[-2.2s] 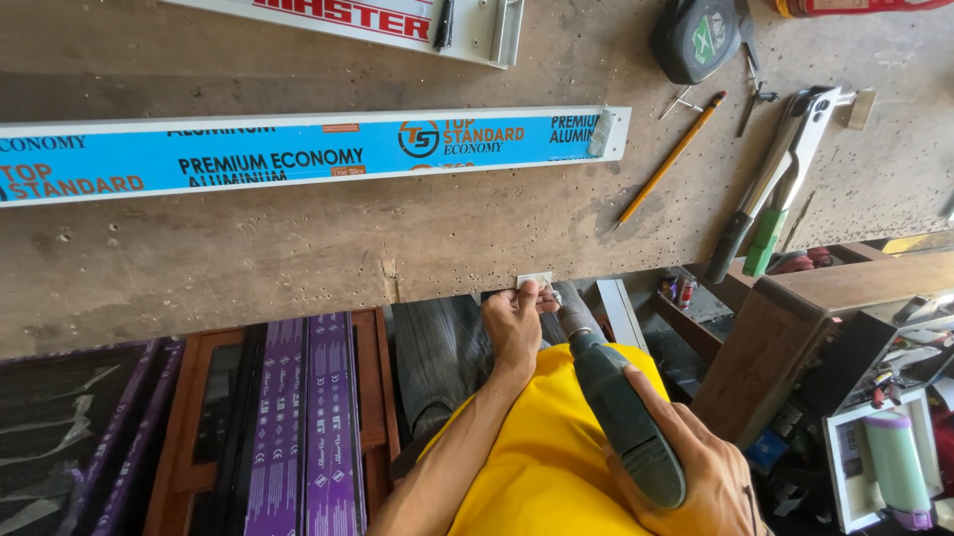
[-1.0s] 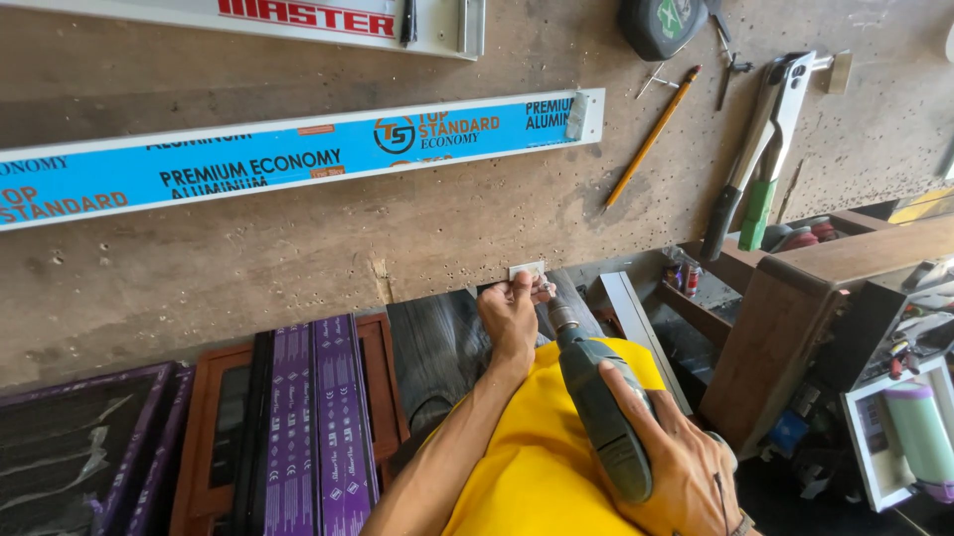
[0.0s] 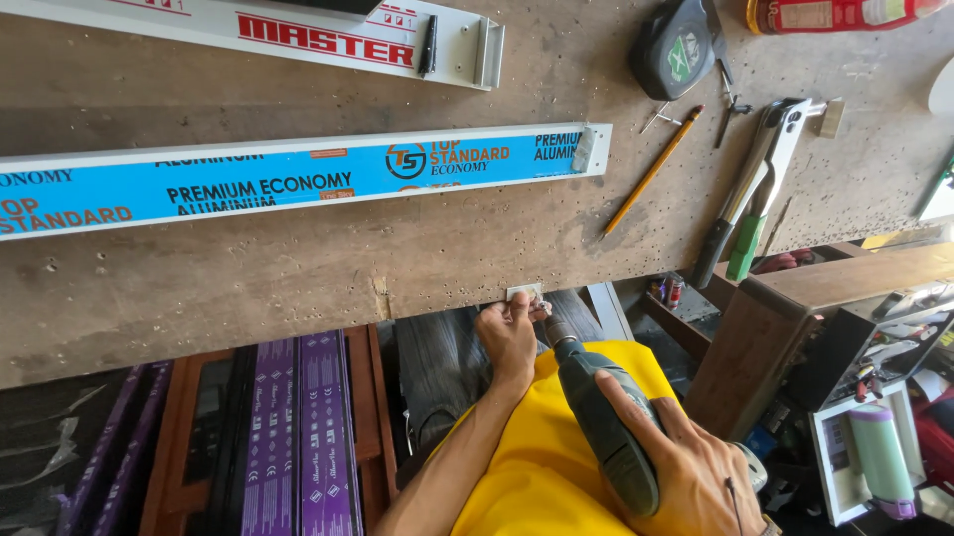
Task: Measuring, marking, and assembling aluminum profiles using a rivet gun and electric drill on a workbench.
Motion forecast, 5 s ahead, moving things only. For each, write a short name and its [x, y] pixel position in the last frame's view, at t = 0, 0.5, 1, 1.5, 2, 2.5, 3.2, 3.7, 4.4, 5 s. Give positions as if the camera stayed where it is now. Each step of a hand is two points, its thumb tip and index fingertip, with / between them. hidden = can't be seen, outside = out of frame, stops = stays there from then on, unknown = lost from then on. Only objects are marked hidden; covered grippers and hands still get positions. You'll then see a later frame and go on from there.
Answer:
dark green electric drill: [599, 409] [604, 404] [601, 405] [604, 402] [611, 397] [705, 437] [644, 434] [611, 422] [604, 427] [594, 420]
left hand: [525, 291]/[537, 303] [526, 289]/[539, 304] [525, 291]/[535, 304] [525, 288]/[530, 306] [528, 290]/[536, 303] [543, 288]/[542, 300] [523, 296]/[519, 295] [521, 296]/[519, 292] [519, 296]/[519, 292] [537, 295]/[537, 285]
right hand: [608, 484]/[605, 370] [611, 477]/[605, 362] [618, 477]/[603, 366] [621, 475]/[603, 363] [617, 473]/[614, 366] [704, 496]/[718, 407] [643, 479]/[660, 411] [615, 468]/[628, 399] [610, 474]/[622, 406] [602, 471]/[608, 389]

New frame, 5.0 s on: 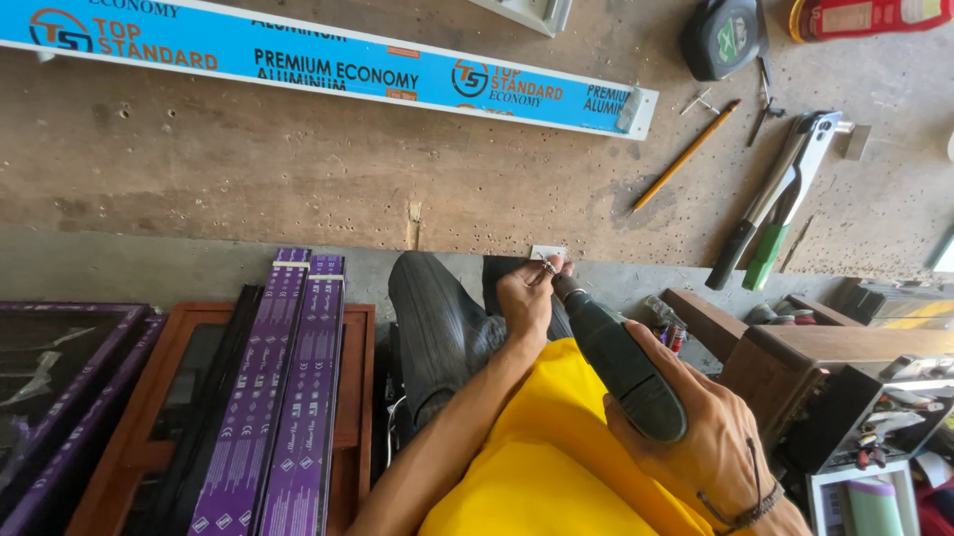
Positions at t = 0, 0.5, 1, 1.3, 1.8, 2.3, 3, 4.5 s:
dark green electric drill: [614, 354] [612, 347] [614, 346] [611, 351] [604, 360] [588, 371] [587, 373] [599, 364]
right hand: [617, 408]/[633, 323] [604, 386]/[620, 299] [601, 377]/[621, 294] [597, 389]/[621, 300] [591, 397]/[615, 306] [568, 416]/[602, 317] [565, 418]/[595, 320] [585, 401]/[605, 305]

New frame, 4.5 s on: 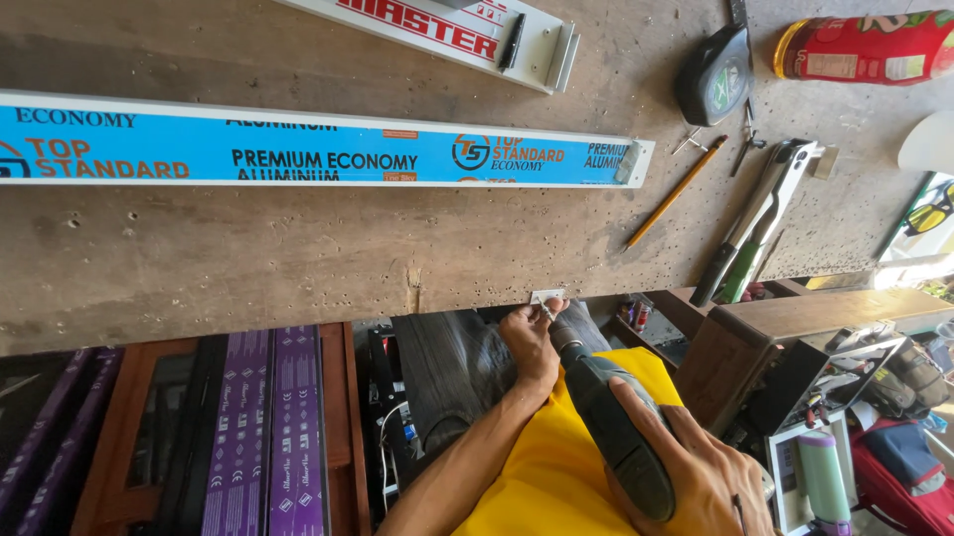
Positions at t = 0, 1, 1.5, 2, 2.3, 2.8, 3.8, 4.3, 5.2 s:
dark green electric drill: [611, 421] [781, 431] [850, 266] [850, 208] [833, 215] stops
small aluminum angle bracket: [547, 296] [534, 285] [460, 302] [272, 397] [506, 265] [679, 335] [710, 249] [724, 298] [617, 183]
white aluminum profile with blue label: [320, 149] [320, 149] [320, 149] [320, 149] [320, 149] [320, 149] [532, 299] [510, 300] [391, 219]
left hand: [561, 299]/[562, 302] [561, 299]/[562, 295] [507, 320]/[489, 321] [303, 428]/[310, 426] [558, 316]/[545, 292] [622, 286]/[675, 293] [869, 399]/[904, 318] [811, 382]/[853, 377] [665, 239]/[653, 217]
right hand: [608, 475]/[620, 376] [863, 530]/[821, 413] [850, 314]/[909, 288] [841, 245]/[914, 225] [810, 270]/[815, 245] [712, 351]/[694, 336] [784, 266]/[755, 268] [829, 336]/[799, 351] [745, 230]/[759, 227]

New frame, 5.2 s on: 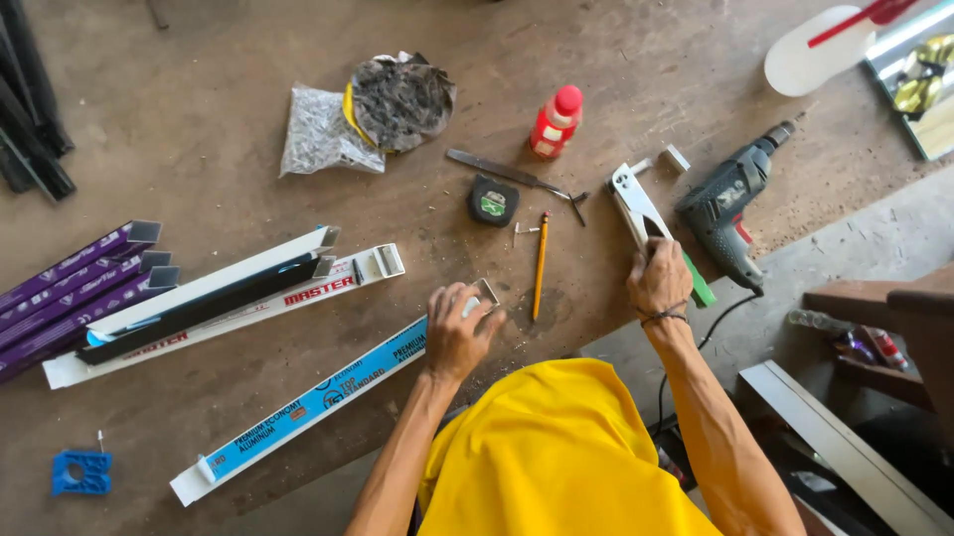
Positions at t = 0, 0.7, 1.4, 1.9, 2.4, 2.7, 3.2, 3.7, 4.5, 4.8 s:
small aluminum angle bracket: [484, 292] [469, 302] [444, 319] hidden hidden hidden [479, 285] [497, 290] [494, 263] [485, 250]
white aluminum profile with blue label: [340, 387] [317, 394] [317, 394] [317, 394] [317, 394] [317, 394] [335, 381] [335, 382] [361, 345] [354, 333]
rivet gun with green and black handles: [650, 231] [687, 288] [454, 342] [427, 364] [415, 341] [458, 311] [632, 223] [595, 253] [537, 356] [539, 353]
small silver blind rivet: [516, 234] [466, 251] [323, 300] [272, 329] [284, 274] [371, 235] [629, 152] [556, 183] [480, 277] [490, 272]
left hand: [503, 314]/[488, 305] [516, 232]/[517, 233] [335, 284]/[319, 267] [296, 312]/[273, 299] [319, 278]/[300, 242] [370, 279]/[337, 241] [486, 319]/[480, 286] [486, 315]/[490, 294] [462, 276]/[488, 237] [450, 262]/[479, 218]
right hand: [637, 255]/[649, 245] [683, 285]/[632, 277] [490, 317]/[445, 344] [465, 335]/[421, 361] [434, 353]/[440, 362] [463, 343]/[467, 344] [606, 244]/[658, 218] [585, 279]/[596, 258] [530, 371]/[531, 335] [526, 367]/[534, 330]

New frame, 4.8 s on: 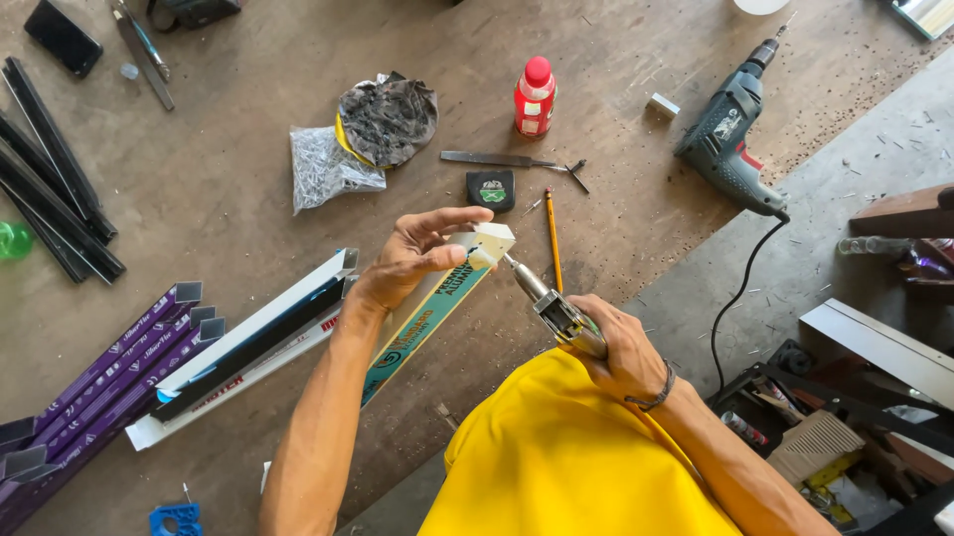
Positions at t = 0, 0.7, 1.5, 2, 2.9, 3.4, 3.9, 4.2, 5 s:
small aluminum angle bracket: [495, 235] [509, 230] [540, 237] [553, 258] [630, 338] [605, 306] [606, 308] [602, 306] [618, 314]
white aluminum profile with blue label: [395, 345] [407, 339] [430, 341] [431, 360] [439, 399] [423, 390] [428, 389] [412, 394] [431, 388]
rivet gun with green and black handles: [568, 322] [570, 317] [586, 317] [597, 320] [654, 356] [639, 327] [639, 328] [634, 333] [642, 328]
left hand: [465, 254]/[484, 208] [483, 253]/[501, 212] [528, 249]/[538, 226] [541, 271]/[553, 242] [633, 334]/[650, 305] [607, 309]/[610, 281] [614, 309]/[610, 285] [612, 346]/[615, 276] [615, 348]/[631, 293]
right hand: [563, 343]/[563, 305] [575, 331]/[572, 292] [573, 329]/[575, 277] [581, 320]/[573, 282] [643, 326]/[624, 306] [629, 309]/[638, 286] [627, 312]/[633, 288] [632, 308]/[627, 288] [638, 295]/[623, 281]

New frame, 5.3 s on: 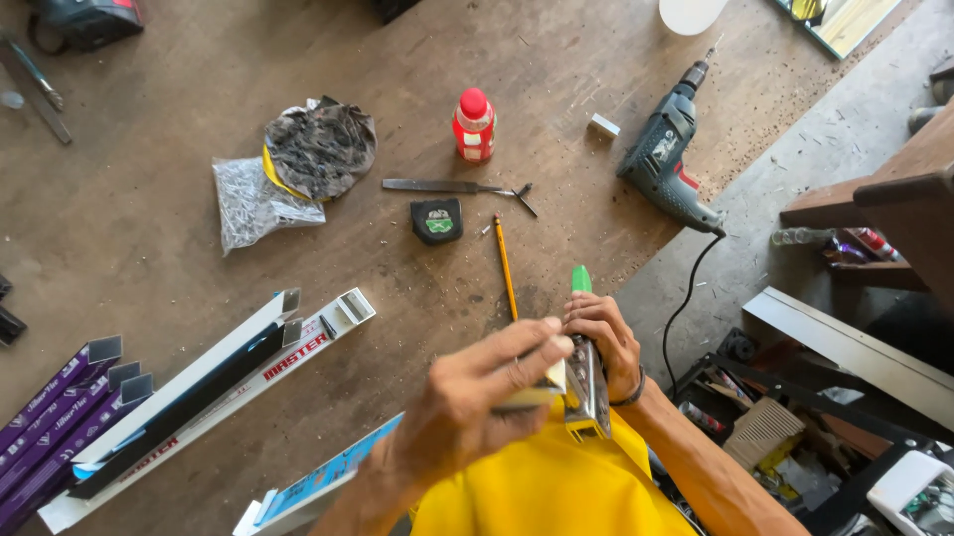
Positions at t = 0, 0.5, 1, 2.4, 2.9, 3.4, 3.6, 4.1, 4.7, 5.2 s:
small aluminum angle bracket: [555, 372] [508, 256] [504, 258] [530, 309] [514, 290] [507, 288] [518, 297] [499, 273] [515, 239] [498, 231]
white aluminum profile with blue label: [376, 453] [407, 361] [457, 290] [481, 338] [464, 322] [461, 320] [470, 329] [392, 395] [410, 353] [400, 346]
rivet gun with green and black handles: [586, 375] [545, 313] [546, 304] [578, 362] [576, 349] [572, 345] [577, 355] [567, 340] [572, 299] [569, 293]
left hand: [556, 405]/[562, 344] [505, 284]/[518, 234] [508, 286]/[517, 234] [523, 337]/[541, 285] [508, 320]/[524, 262] [503, 318]/[519, 262] [511, 331]/[526, 273] [497, 308]/[512, 244] [513, 264]/[525, 218] [495, 257]/[505, 211]
right hand: [578, 348]/[564, 328] [534, 285]/[553, 297] [570, 340]/[550, 256] [529, 335]/[550, 340] [580, 362]/[541, 297] [582, 353]/[547, 300] [534, 359]/[548, 322] [535, 344]/[564, 337] [585, 318]/[562, 272] [584, 341]/[556, 287]

